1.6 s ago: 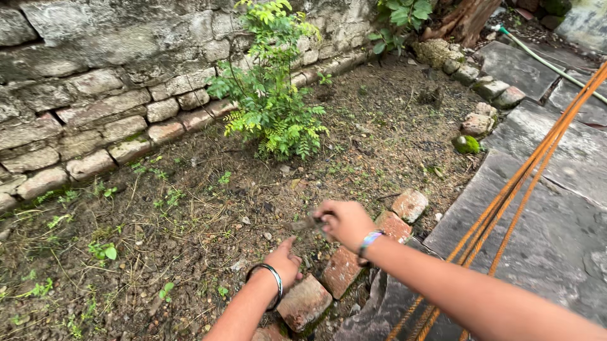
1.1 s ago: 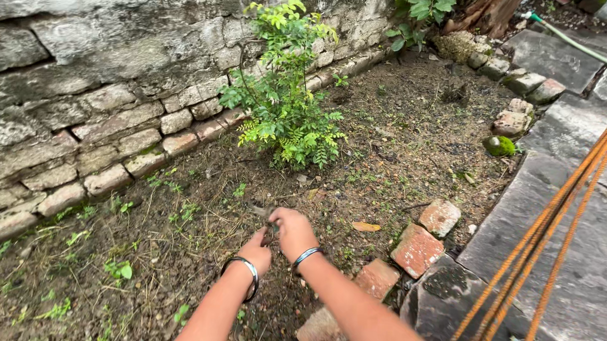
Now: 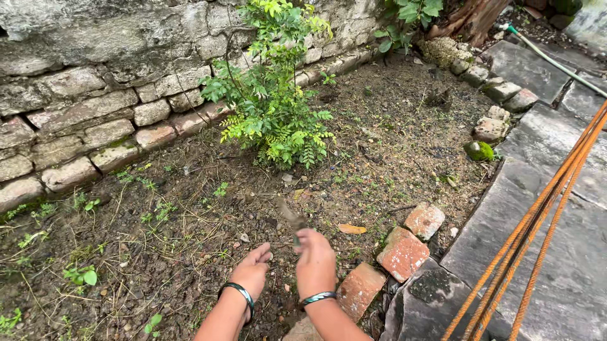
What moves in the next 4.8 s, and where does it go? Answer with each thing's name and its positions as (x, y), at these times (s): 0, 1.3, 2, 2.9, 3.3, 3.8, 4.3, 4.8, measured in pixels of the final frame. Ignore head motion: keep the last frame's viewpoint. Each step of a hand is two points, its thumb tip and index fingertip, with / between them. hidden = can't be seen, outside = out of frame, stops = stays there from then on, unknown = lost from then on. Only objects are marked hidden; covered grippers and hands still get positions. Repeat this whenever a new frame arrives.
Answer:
long flat-bladed garden knife: (296, 222) (319, 212) (345, 211) (385, 213) (382, 226) (362, 186) (361, 199) (388, 218)
small yellow-brown leaf: (298, 194) (298, 194) (298, 194) (298, 194) (298, 194) (298, 194) (342, 203) (365, 264)
left hand: (264, 267)/(267, 247) (273, 234)/(279, 235) (275, 235)/(283, 237) (311, 224)/(322, 229) (325, 221)/(334, 230) (321, 223)/(331, 232) (316, 229)/(329, 239) (324, 229)/(335, 239)
right hand: (308, 244)/(300, 234) (331, 218)/(326, 215) (351, 229)/(346, 222) (405, 203)/(399, 205) (410, 227)/(400, 224) (373, 190)/(366, 188) (374, 197)/(370, 195) (398, 206)/(399, 211)

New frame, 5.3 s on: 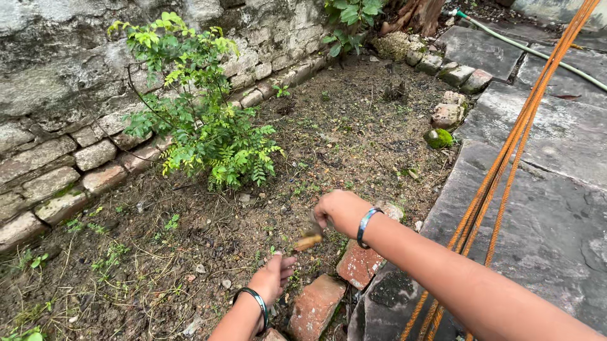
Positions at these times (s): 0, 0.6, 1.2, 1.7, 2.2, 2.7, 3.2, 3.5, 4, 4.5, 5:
long flat-bladed garden knife: (316, 227) (311, 245) (299, 250) (274, 270) (248, 291) (221, 312) (231, 327) (222, 317) (222, 301) stops
long orange leaf: (307, 242) (303, 271) (270, 258) (270, 258) (267, 284) (259, 280) (259, 280) (259, 280) (259, 280) (264, 281) (265, 264)
left hand: (277, 253)/(295, 259) (277, 256)/(294, 262) (262, 267)/(281, 272) (247, 269)/(265, 272) (244, 267)/(261, 265) (185, 296)/(228, 290) (220, 327)/(249, 330) (233, 320)/(261, 330) (241, 284)/(263, 288) stops
right hand: (329, 216)/(325, 223) (337, 236)/(329, 236) (313, 233)/(305, 240) (286, 240)/(280, 244) (272, 265)/(269, 271) (247, 340)/(247, 328) outside outside (289, 291)/(274, 290) (294, 296)/(287, 293) (292, 271)/(284, 270)

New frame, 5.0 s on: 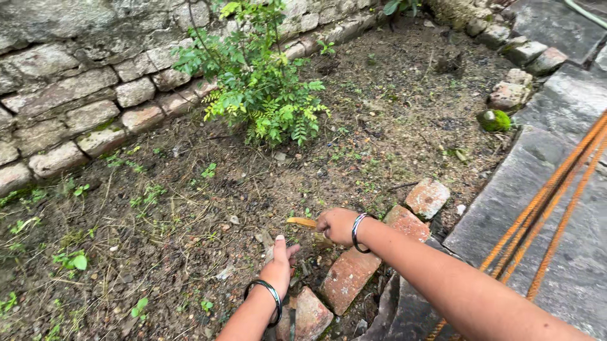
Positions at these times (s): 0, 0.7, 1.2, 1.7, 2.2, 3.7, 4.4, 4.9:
long orange leaf: (302, 222) (317, 230) (319, 228) (319, 216) (342, 208) outside stops
small yellow-brown leaf: hidden hidden (326, 239) (344, 239) (369, 238) hidden hidden hidden
left hand: (279, 236)/(299, 244) (289, 236)/(308, 245) (300, 231)/(317, 241) (297, 231)/(314, 240) (323, 226)/(328, 232) (417, 235)/(421, 244) (411, 223)/(413, 234) (416, 212)/(414, 217)
right hand: (327, 234)/(318, 231) (339, 240)/(328, 239) (336, 248)/(335, 242) (337, 232)/(331, 229) (370, 228)/(359, 224) (452, 241)/(439, 238) (440, 247)/(424, 231) (462, 225)/(456, 225)

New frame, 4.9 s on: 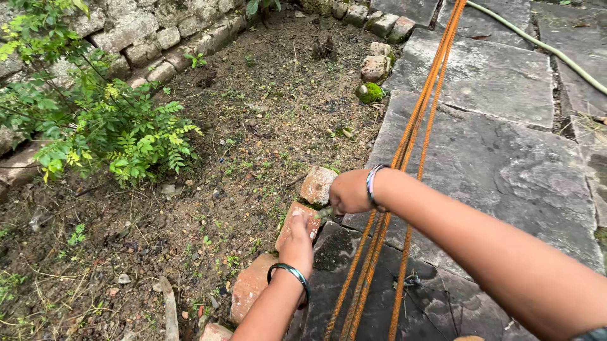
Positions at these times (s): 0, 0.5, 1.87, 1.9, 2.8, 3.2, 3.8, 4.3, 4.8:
broad green leaf: (325, 214) (418, 316) stops
left hand: (296, 215)/(307, 216) (404, 259)/(419, 299) (313, 227)/(315, 225) (313, 227)/(315, 225) (383, 244)/(390, 239) (398, 256)/(397, 258) (321, 231)/(320, 221) (318, 229)/(318, 218) (308, 217)/(307, 209)
right hand: (342, 212)/(340, 213) (428, 285)/(427, 290) (347, 224)/(337, 211) (347, 224)/(336, 211) (397, 243)/(410, 250) (411, 251)/(412, 255) (336, 225)/(326, 220) (330, 225)/(330, 223) (332, 193)/(334, 196)

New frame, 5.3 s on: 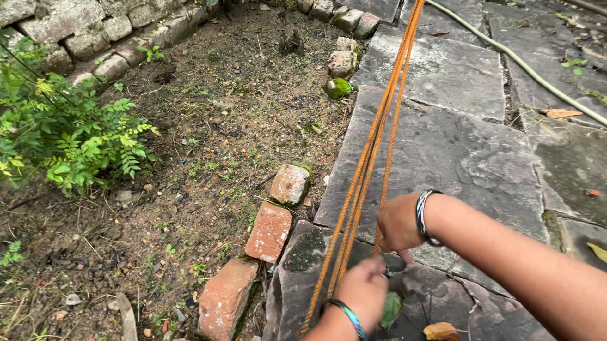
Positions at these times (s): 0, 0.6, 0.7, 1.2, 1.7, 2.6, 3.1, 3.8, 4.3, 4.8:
muddy grey dead leaf: (394, 262) hidden hidden hidden outside stops
clump of twigs and dead weeds: hidden hidden hidden hidden hidden hidden hidden (252, 297) (251, 291) (238, 282)
left hand: (377, 273)/(382, 262) (262, 304)/(267, 287) (261, 308)/(262, 289) (258, 301)/(266, 279) (258, 296)/(263, 274) (260, 306)/(263, 288) (260, 308)/(257, 293) (259, 313)/(257, 298) (258, 307)/(255, 292) (216, 275)/(231, 263)
right hand: (381, 251)/(405, 261) (273, 281)/(269, 281) (266, 282)/(268, 282) (261, 279)/(263, 279) (261, 263)/(268, 261) (268, 287)/(272, 285) (270, 287)/(269, 282) (271, 287)/(273, 284) (265, 286)/(264, 283) (253, 275)/(249, 270)

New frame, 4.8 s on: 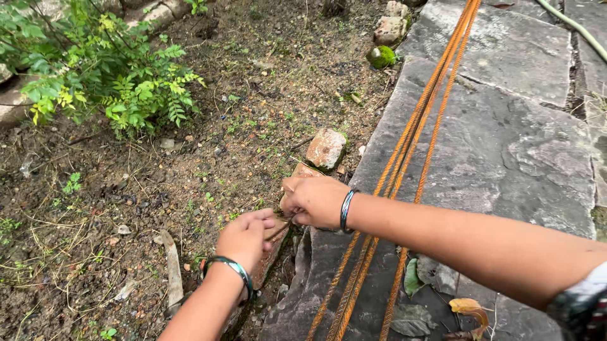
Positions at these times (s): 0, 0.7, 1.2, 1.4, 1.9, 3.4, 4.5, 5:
long flat-bladed garden knife: (175, 282) (175, 282) (175, 282) (175, 282) (174, 284) hidden (124, 192) (222, 173)
clump of twigs and dead weeds: (281, 225) (379, 244) hidden hidden hidden hidden hidden hidden
left hand: (260, 219)/(273, 211) (369, 247)/(381, 236) (194, 247)/(212, 232) (158, 269)/(172, 248) (149, 293)/(157, 270) (104, 255)/(138, 242) (61, 203)/(111, 196) (145, 208)/(173, 206)
right hand: (295, 221)/(291, 216) (399, 246)/(403, 248) (222, 252)/(202, 252) (180, 287)/(167, 278) (159, 334)/(162, 331) (121, 244)/(140, 240) (102, 183)/(107, 183) (227, 168)/(227, 163)

